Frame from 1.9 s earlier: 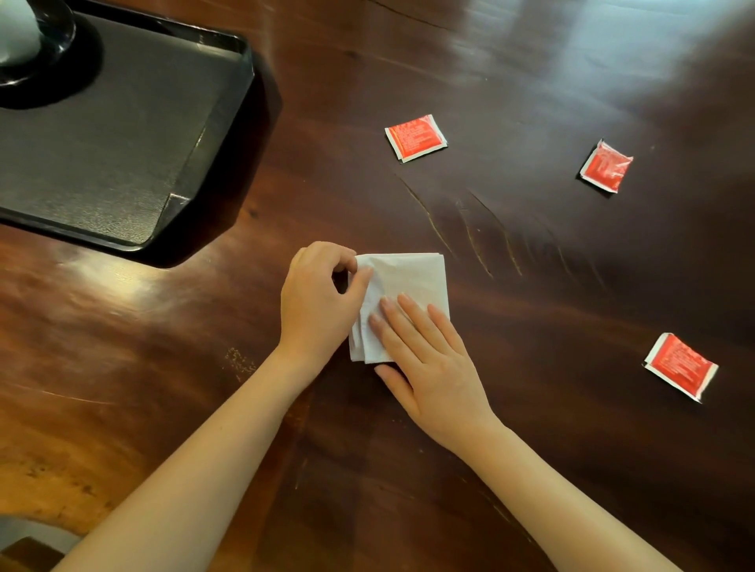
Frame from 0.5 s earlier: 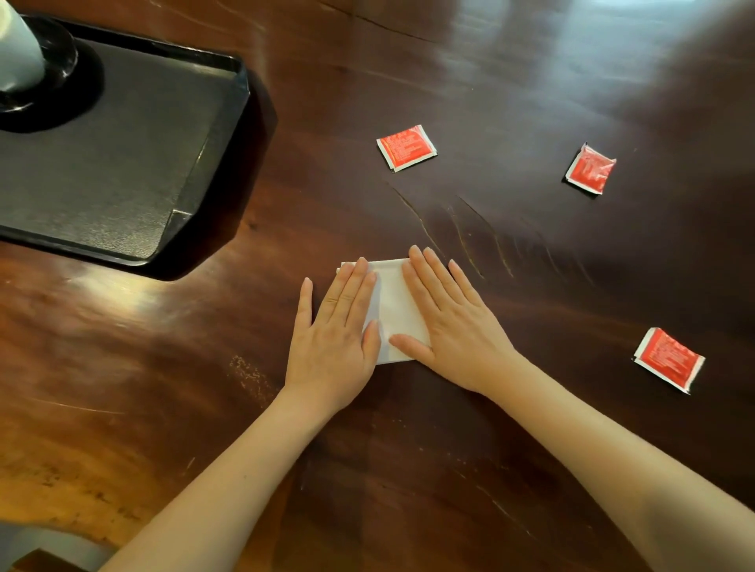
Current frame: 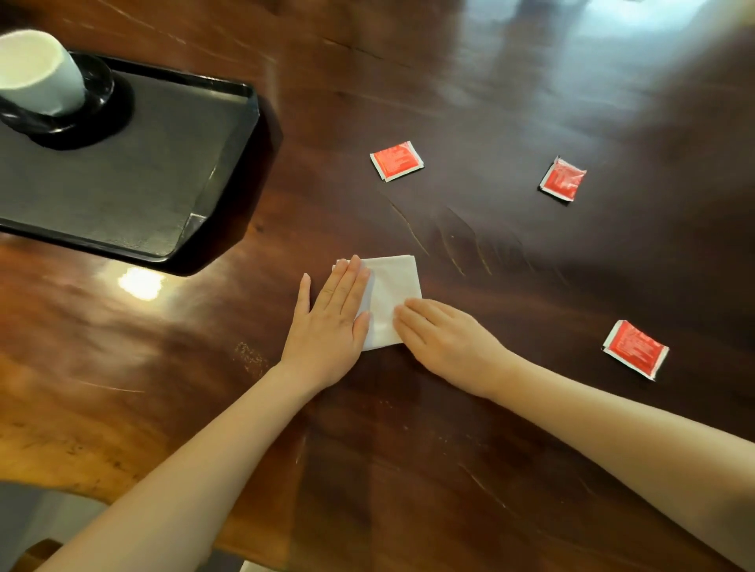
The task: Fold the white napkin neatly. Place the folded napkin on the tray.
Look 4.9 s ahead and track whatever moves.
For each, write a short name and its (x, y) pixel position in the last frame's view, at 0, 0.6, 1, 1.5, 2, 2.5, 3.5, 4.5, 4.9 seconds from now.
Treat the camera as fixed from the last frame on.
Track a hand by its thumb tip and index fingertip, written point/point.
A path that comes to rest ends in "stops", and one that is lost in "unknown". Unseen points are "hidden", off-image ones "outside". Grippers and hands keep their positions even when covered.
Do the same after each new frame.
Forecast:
white napkin: (382, 303) (394, 254) (223, 143) (63, 137) (19, 141) outside outside outside outside
left hand: (366, 309)/(362, 264) (357, 236)/(359, 231) (211, 158)/(231, 142) (49, 126)/(80, 155) (9, 137)/(29, 165) outside outside outside outside
right hand: (414, 332)/(408, 328) (396, 93)/(381, 111) (329, 81)/(321, 125) (155, 114)/(172, 149) (99, 119)/(112, 149) (15, 142)/(41, 143) (12, 193)/(40, 135) (7, 205)/(41, 137) (3, 203)/(39, 134)

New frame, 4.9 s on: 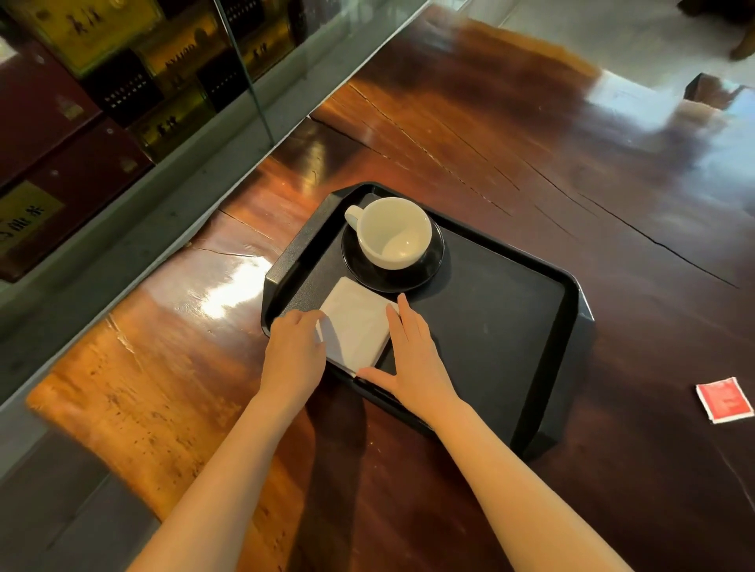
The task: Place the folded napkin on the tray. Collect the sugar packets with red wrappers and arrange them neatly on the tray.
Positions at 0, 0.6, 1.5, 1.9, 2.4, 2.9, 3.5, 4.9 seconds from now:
red sugar packet: (723, 400) (723, 400) (725, 397) outside outside outside outside hidden
left hand: (315, 336)/(320, 308) (531, 382)/(526, 359) (730, 420)/(725, 387) outside outside outside outside outside
right hand: (356, 367)/(389, 298) (590, 417)/(601, 373) outside outside outside outside outside outside

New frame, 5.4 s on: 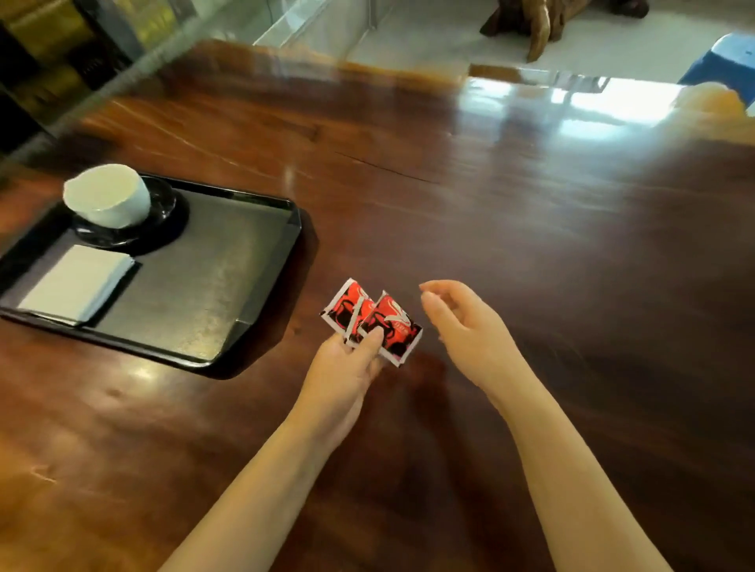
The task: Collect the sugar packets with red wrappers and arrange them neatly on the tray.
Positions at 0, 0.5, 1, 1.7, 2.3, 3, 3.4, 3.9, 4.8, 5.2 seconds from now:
red sugar packet: (393, 328) (209, 271) (172, 260) (204, 239) (200, 239) (204, 253) (213, 227) (195, 239) (206, 246) (205, 244)
red sugar packet: (368, 320) (200, 288) (162, 273) (180, 259) (182, 256) (195, 273) (193, 267) (188, 257) (211, 266) (208, 264)
red sugar packet: (348, 308) (116, 259) (96, 256) (127, 249) (137, 246) (162, 268) (157, 268) (144, 258) (186, 268) (184, 268)
left hand: (383, 330)/(396, 321) (207, 280)/(233, 286) (157, 274)/(148, 255) (174, 260)/(166, 246) (175, 254)/(168, 241) (183, 265)/(184, 254) (178, 266)/(182, 257) (171, 259)/(162, 245) (196, 267)/(189, 249) (195, 267)/(192, 238)
right hand: (424, 290)/(416, 284) (215, 289)/(219, 274) (178, 269)/(190, 259) (210, 238)/(219, 237) (207, 237)/(212, 235) (211, 247)/(219, 237) (223, 227)/(226, 219) (197, 242)/(202, 235) (212, 252)/(223, 234) (213, 255)/(225, 232)

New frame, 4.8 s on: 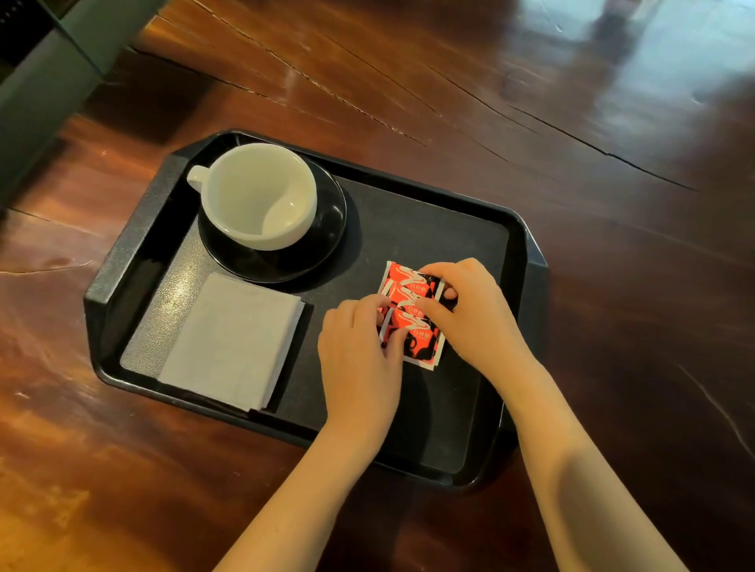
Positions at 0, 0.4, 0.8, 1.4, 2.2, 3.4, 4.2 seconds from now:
left hand: (406, 323)/(389, 292) (403, 322)/(390, 274) (399, 316)/(383, 260) (386, 321)/(390, 257) (388, 327)/(383, 274) (404, 313)/(398, 245) (381, 371)/(377, 299)
right hand: (416, 294)/(419, 262) (424, 304)/(434, 265) (433, 300)/(456, 261) (446, 300)/(467, 259) (414, 337)/(449, 299) (441, 312)/(465, 275) (432, 364)/(449, 321)

